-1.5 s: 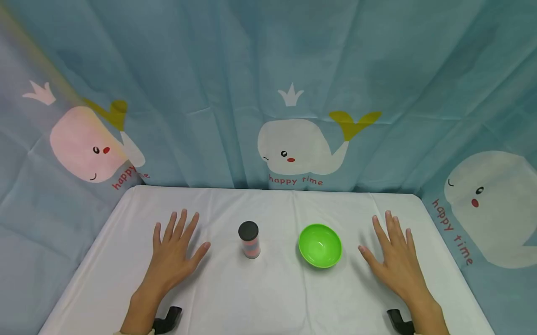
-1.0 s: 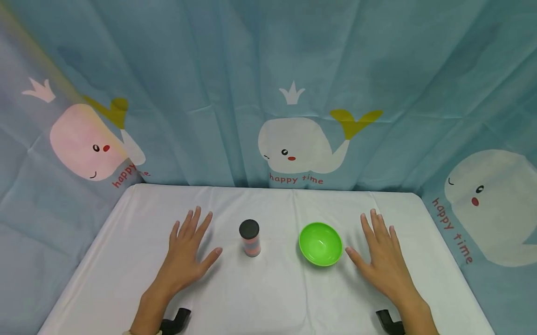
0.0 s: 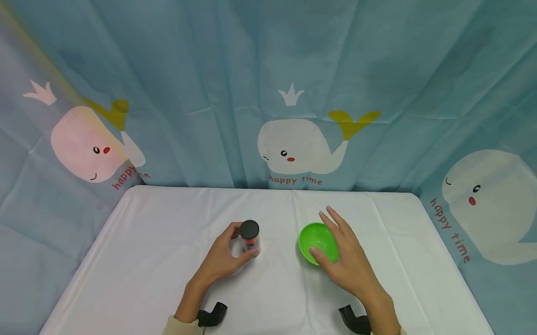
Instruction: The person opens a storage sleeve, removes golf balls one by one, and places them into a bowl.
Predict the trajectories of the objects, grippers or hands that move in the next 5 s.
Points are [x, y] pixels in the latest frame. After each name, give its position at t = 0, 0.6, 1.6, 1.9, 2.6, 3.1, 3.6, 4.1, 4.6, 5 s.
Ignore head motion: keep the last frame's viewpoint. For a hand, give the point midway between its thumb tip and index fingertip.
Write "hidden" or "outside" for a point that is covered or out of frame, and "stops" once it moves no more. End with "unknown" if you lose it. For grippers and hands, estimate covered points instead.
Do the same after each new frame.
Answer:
black round cap: [249, 230] [249, 229] [266, 241] [269, 245] [273, 247] [275, 248] [277, 252] [277, 253] [274, 254] [281, 248]
orange golf ball: [250, 240] [251, 239] [258, 244] [260, 246] [263, 247] [264, 248] [265, 251] [266, 253] [263, 252] [263, 248]
orange golf ball: [253, 252] hidden [243, 253] [242, 252] [238, 252] [238, 254] hidden hidden hidden [236, 254]
left hand: [248, 241] [249, 242] [256, 251] [256, 252] stops
right hand: [310, 234] [280, 240] [270, 244] [266, 247] [264, 249] [263, 252] [266, 256] [267, 258] [264, 258] [272, 252]

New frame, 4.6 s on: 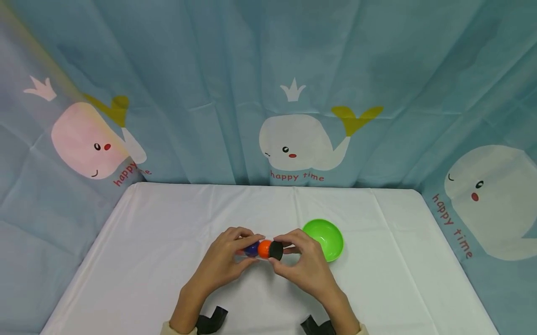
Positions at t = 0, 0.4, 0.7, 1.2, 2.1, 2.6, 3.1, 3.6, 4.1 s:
clear plastic storage sleeve: [253, 248] [253, 246] [252, 245] [246, 242] stops
orange golf ball: [265, 248] [265, 245] [262, 242] [253, 237] stops
blue golf ball: [252, 248] [250, 247] [248, 246] [242, 244] stops
left hand: [255, 253] [254, 250] [252, 248] [246, 245] stops
right hand: [266, 254] [274, 248] [275, 246] [271, 246] [267, 250] [263, 254] [264, 254] [267, 255] [262, 253]

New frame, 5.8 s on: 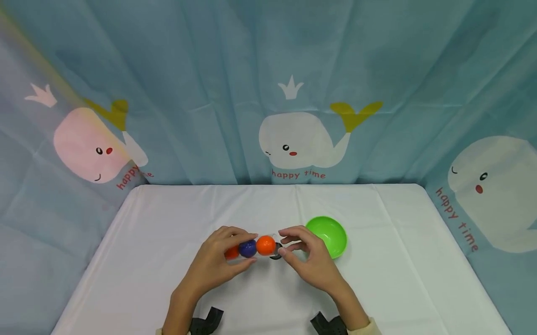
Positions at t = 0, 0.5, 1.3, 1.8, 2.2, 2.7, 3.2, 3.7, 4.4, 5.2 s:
orange golf ball: [266, 246] [265, 246] [267, 246] [269, 247] [272, 246] [280, 242] [294, 233] [309, 230] [319, 230] [322, 231]
right hand: [274, 245] [270, 248] [267, 249] [268, 249] [272, 247] [279, 242] [295, 234] [309, 228] [317, 231] [319, 233]

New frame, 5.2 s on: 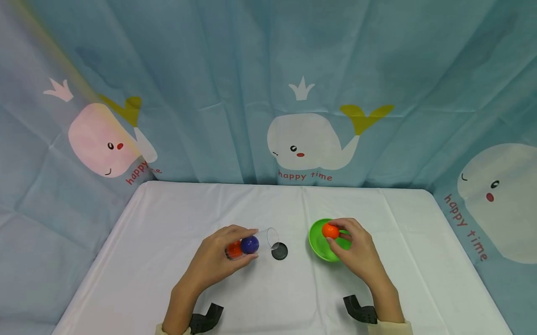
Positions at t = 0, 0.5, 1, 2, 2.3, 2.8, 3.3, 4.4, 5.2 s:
blue golf ball: [249, 245] [250, 245] [250, 245] [251, 245] [251, 245] [251, 245] [250, 243] [277, 245] [281, 244]
orange golf ball: [234, 248] [235, 250] [235, 249] [235, 248] [236, 250] hidden hidden [258, 245] [256, 243]
right hand: [325, 234] [328, 231] [325, 230] [305, 235] [298, 238] [284, 244] [278, 246] stops

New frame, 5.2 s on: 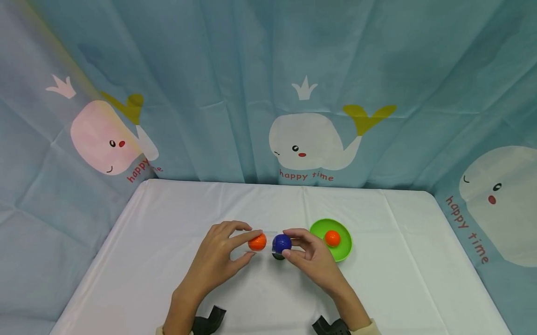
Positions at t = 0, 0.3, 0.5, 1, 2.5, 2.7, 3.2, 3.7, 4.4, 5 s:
blue golf ball: [282, 244] [288, 241] [293, 238] [321, 227] [328, 228] [327, 229] [327, 230] [326, 231] [327, 249] [327, 249]
orange golf ball: [257, 242] [239, 245] stops
right hand: [277, 245] [284, 241] [290, 239] [318, 228] [325, 230] [324, 231] [322, 233] [321, 233] [325, 229] [319, 229]

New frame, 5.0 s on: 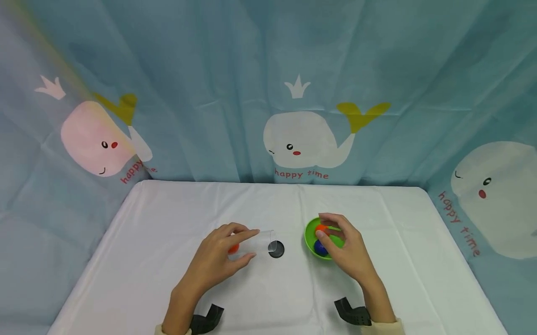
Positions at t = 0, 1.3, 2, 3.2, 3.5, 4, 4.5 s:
orange golf ball: [233, 248] hidden [234, 238] [275, 244] [278, 243] [284, 239] [293, 235]
right hand: [314, 227] [281, 241] [272, 244] [269, 244] [272, 243] [278, 241] [287, 237]

